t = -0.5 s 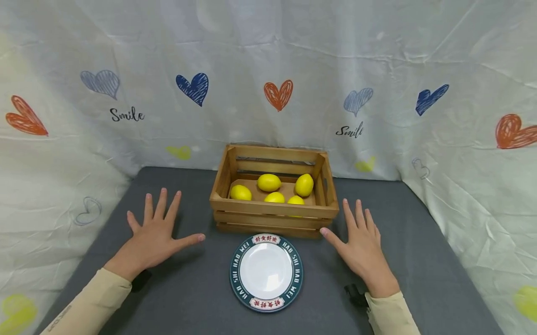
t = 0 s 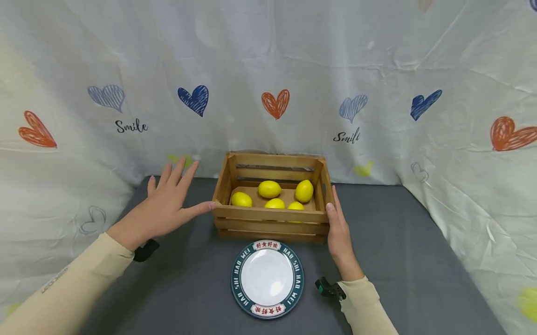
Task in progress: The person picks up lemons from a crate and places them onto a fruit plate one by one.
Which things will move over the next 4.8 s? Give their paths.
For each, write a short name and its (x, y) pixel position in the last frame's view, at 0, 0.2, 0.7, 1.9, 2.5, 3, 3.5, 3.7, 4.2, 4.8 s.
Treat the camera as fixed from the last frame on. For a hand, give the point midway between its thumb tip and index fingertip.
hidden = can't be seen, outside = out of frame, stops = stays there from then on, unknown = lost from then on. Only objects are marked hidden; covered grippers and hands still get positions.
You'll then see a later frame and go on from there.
yellow lemon: (304, 191) (304, 191) (304, 191) (308, 194) (304, 197) (302, 196) (283, 191) (269, 190) (251, 218) (250, 263)
left hand: (203, 182) (219, 171) (278, 174) (309, 194) (309, 197) (305, 200) (283, 196) (270, 197) (253, 224) (253, 267)

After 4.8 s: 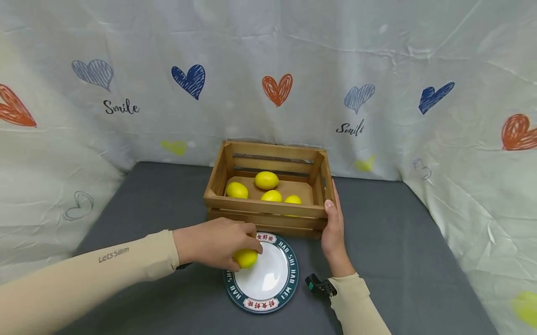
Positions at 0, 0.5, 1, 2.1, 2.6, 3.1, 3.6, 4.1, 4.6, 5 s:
yellow lemon: (245, 258) (250, 257) (251, 258) (266, 245) stops
yellow lemon: (293, 200) (293, 200) (293, 200) (293, 200) (293, 200) (293, 200) (298, 203) (299, 202) (293, 197) (282, 186)
left hand: (248, 262) (251, 262) (253, 261) (297, 212) (297, 192) (295, 202) (298, 205) (299, 206) (292, 201) (283, 194)

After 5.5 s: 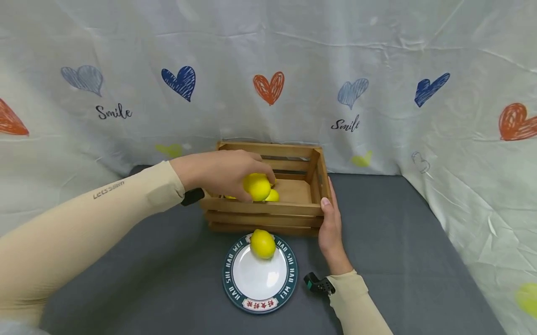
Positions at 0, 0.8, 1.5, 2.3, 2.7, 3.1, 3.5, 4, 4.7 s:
yellow lemon: (257, 186) (235, 246) (238, 262) (240, 261) (242, 257) stops
left hand: (262, 195) (238, 256) (242, 268) (244, 268) (241, 257) (249, 246) (269, 208) (269, 185) (266, 186)

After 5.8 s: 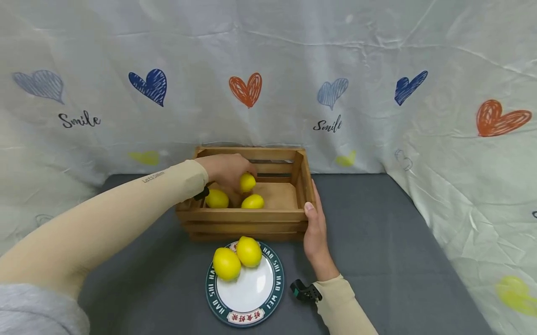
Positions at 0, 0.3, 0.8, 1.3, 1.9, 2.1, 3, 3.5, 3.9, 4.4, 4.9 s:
yellow lemon: (247, 182) (244, 182) (238, 192) (249, 219) (264, 266) (269, 277) (273, 280) (275, 278) (274, 278) (267, 277) (267, 277)
left hand: (248, 189) (246, 189) (242, 199) (251, 223) (261, 270) (266, 279) (272, 284) (273, 281) (272, 281) (282, 253) (277, 189)

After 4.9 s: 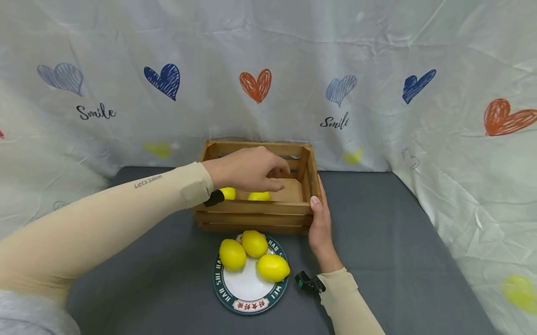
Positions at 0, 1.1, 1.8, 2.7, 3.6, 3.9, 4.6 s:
yellow lemon: (259, 196) (260, 196) (261, 191) (250, 192) (232, 277) (234, 287) (238, 295)
left hand: (284, 183) (269, 200) (268, 194) (254, 199) (232, 281) (232, 289) (236, 291)

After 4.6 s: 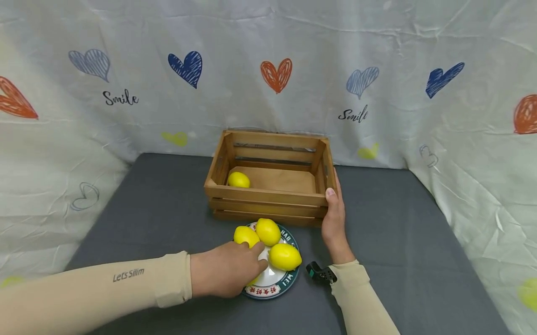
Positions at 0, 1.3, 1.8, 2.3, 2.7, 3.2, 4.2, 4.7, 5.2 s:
yellow lemon: (251, 281) (244, 271) stops
yellow lemon: (238, 181) (238, 181) (238, 181) (239, 181) (239, 183) (247, 177) (271, 179) (272, 226) (273, 274)
left hand: (250, 277) (274, 184) (259, 173) (252, 178) (242, 188) (252, 181) (270, 186) (271, 231) (272, 276)

